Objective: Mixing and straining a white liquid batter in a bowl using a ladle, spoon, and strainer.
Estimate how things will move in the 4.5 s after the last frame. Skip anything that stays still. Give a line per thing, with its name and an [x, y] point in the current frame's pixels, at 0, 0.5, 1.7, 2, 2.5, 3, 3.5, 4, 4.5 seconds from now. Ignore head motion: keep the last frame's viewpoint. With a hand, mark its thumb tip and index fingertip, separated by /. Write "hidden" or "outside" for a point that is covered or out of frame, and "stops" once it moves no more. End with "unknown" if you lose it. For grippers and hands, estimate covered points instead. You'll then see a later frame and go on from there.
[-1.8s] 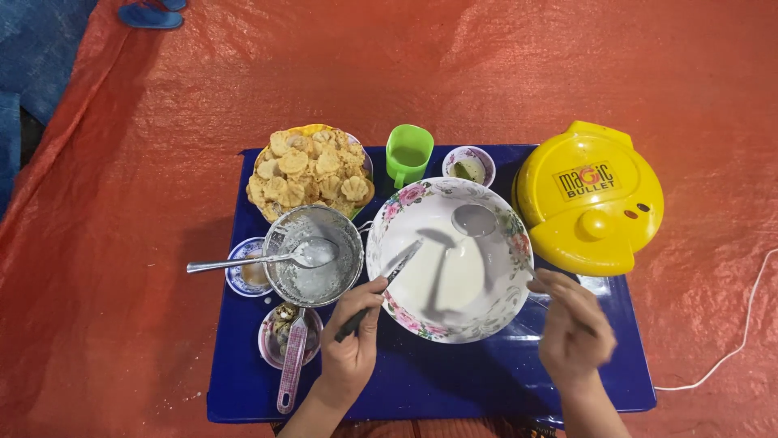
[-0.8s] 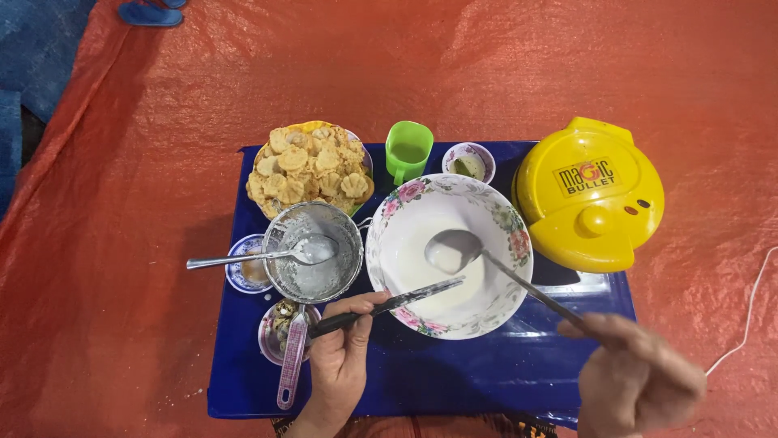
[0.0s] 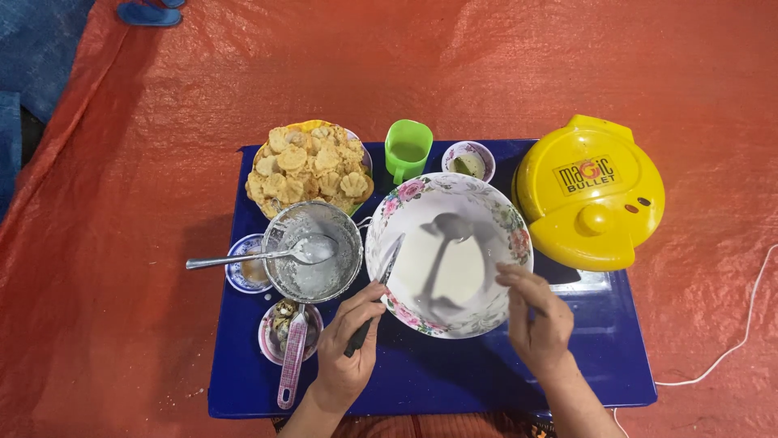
metal ladle: [491, 258] [498, 287] [501, 267] [505, 294] [522, 259] [518, 254] [473, 277] [506, 291] [508, 261]
pair of black chopsticks: [378, 292] [362, 308] [406, 292] [384, 313] [371, 296] [375, 288] [359, 285] [385, 305] [353, 297]
left hand: [379, 317]/[382, 309] [345, 321]/[353, 313] [403, 312]/[408, 305] [374, 329]/[384, 320] [354, 315]/[360, 308] [362, 312]/[367, 304] [353, 306]/[360, 299] [374, 321]/[382, 315] [334, 311]/[341, 303]
right hand: [518, 288]/[505, 281] [567, 278]/[563, 271] [514, 310]/[506, 299] [558, 288]/[542, 288] [600, 287]/[591, 276] [577, 301]/[568, 295] [516, 287]/[497, 278] [551, 296]/[541, 288] [583, 288]/[556, 278]

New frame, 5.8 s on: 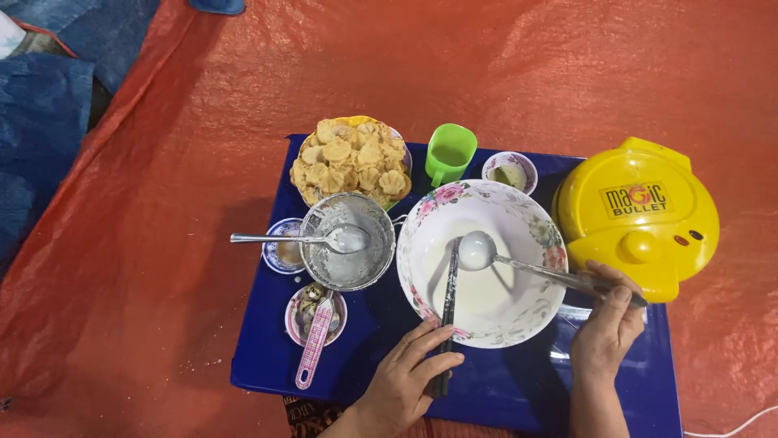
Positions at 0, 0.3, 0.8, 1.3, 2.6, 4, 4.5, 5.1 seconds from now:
metal ladle: [545, 273] [544, 271] [556, 290] [600, 333] stops
mesh strainer with pink handle: [340, 264] [340, 264] [340, 264] [340, 264] [311, 257] [524, 230] [519, 226] [488, 246]
metal spoon: [304, 238] [304, 238] [304, 238] [304, 238] [265, 235] [458, 212] [475, 245] [462, 285]
left hand: [444, 369]/[460, 354] [408, 374]/[436, 359] [288, 379]/[275, 360] [321, 375]/[285, 340] [303, 387]/[316, 374] [525, 419]/[529, 359] [463, 350]/[436, 281] [472, 324]/[470, 314]
right hand: [624, 288]/[602, 271] [605, 282]/[589, 264] [634, 305]/[645, 283] [649, 312]/[661, 289] [627, 317]/[641, 302] [534, 344]/[506, 321] [571, 305]/[572, 311] [541, 321]/[538, 301]

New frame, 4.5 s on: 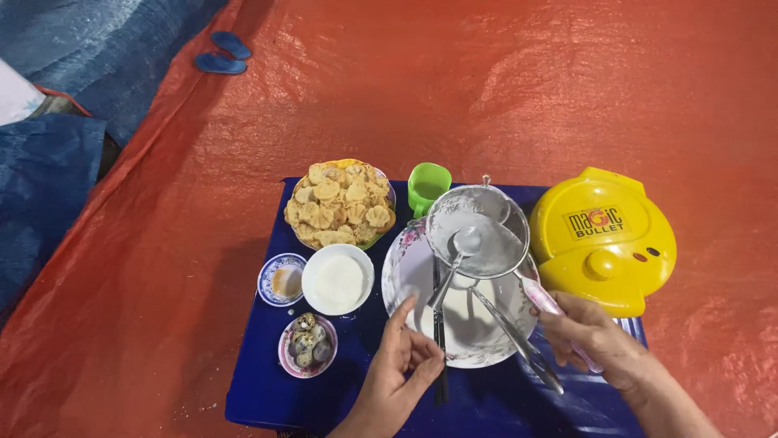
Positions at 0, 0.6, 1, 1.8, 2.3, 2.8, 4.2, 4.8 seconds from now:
mesh strainer with pink handle: [494, 248] [468, 269] [468, 269] [477, 269] [476, 269] [475, 270] [465, 274] [474, 277]
metal spoon: [453, 266] [436, 299] [412, 293] [300, 311] [294, 313] [285, 311] [429, 293] [418, 285]
left hand: [441, 361]/[414, 299] [445, 334]/[444, 326] [410, 327]/[411, 314] [271, 339]/[280, 328] [261, 341]/[266, 330] [242, 338]/[251, 330] [425, 320]/[423, 310] [410, 305]/[410, 297]
right hand: [543, 318]/[546, 324] [519, 336]/[517, 318] [519, 330]/[522, 297] [526, 329]/[533, 302] [525, 328]/[529, 300] [523, 327]/[526, 301] [512, 338]/[511, 308] [527, 355]/[525, 311]

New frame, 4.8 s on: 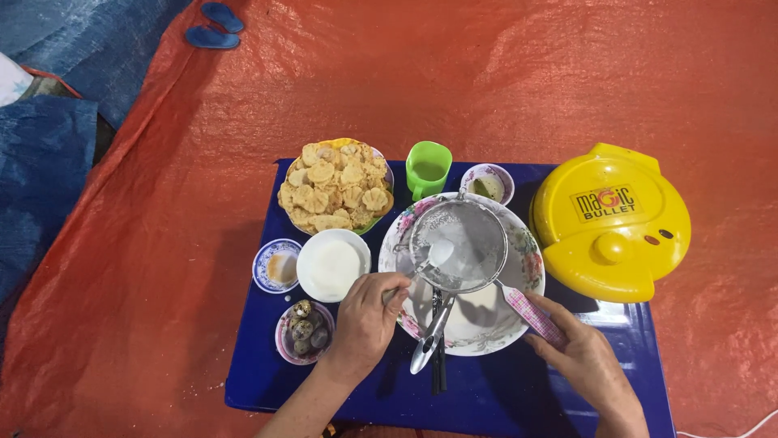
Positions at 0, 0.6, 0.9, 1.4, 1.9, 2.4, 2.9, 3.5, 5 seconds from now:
mesh strainer with pink handle: [475, 260] [459, 261] [457, 261] [461, 260] [460, 259] [458, 258] [456, 261] [456, 261] [464, 258]
metal spoon: [416, 271] [411, 275] [418, 281] [352, 277] [297, 300] [281, 302] [384, 265] [419, 279] [290, 303]
left hand: [406, 294]/[407, 285] [404, 301]/[403, 292] [408, 301]/[405, 292] [330, 300]/[332, 290] [286, 322]/[286, 311] [248, 329]/[254, 319] [379, 294]/[379, 286] [408, 305]/[406, 293] [272, 327]/[274, 317]
right hand: [529, 340]/[528, 295] [513, 339]/[517, 302] [510, 336]/[514, 301] [512, 337]/[517, 302] [511, 334]/[516, 301] [509, 334]/[514, 300] [509, 335]/[513, 301] [510, 337]/[513, 302] [514, 337]/[521, 304]

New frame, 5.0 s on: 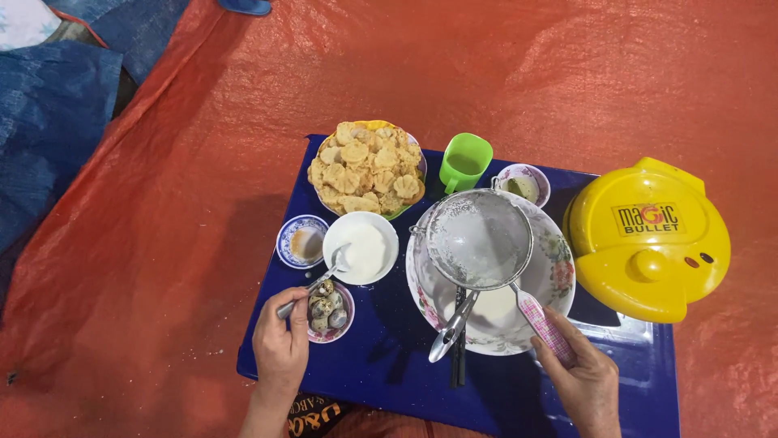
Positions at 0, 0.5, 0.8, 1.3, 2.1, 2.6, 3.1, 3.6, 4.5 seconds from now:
metal spoon: [317, 282] [307, 285] [281, 286] [301, 271] [441, 266] [443, 274] [441, 275] [437, 278] [313, 273]
left hand: [298, 304]/[300, 294] [284, 316]/[285, 307] [245, 310]/[249, 303] [263, 289]/[269, 283] [434, 297]/[434, 283] [437, 308]/[436, 294] [431, 303]/[430, 291] [427, 303]/[424, 290] [280, 296]/[282, 288]

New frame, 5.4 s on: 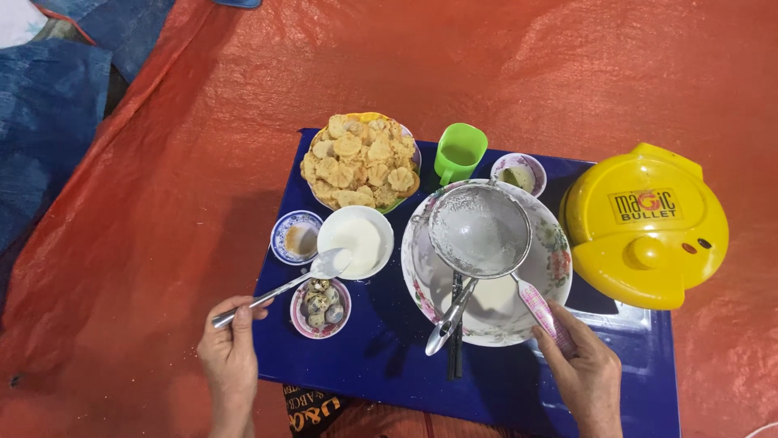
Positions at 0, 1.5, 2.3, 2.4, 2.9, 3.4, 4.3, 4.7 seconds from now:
mesh strainer with pink handle: [495, 251] [486, 264] [485, 266] [487, 267] [492, 267] [494, 265] [495, 258] [495, 256]
metal spoon: [284, 287] [438, 278] [446, 270] [452, 277] [442, 275] [441, 268] [304, 266] [295, 266]
left hand: [243, 307]/[249, 300] [434, 310]/[430, 293] [433, 302]/[430, 291] [433, 304]/[432, 294] [424, 300]/[424, 285] [420, 300]/[423, 290] [273, 287]/[278, 278] [257, 287]/[263, 278]
right hand: [538, 333]/[551, 305] [537, 354]/[552, 323] [537, 355]/[552, 326] [538, 355]/[553, 327] [542, 355]/[557, 327] [542, 354]/[559, 327] [541, 345]/[558, 319] [541, 344]/[558, 317]

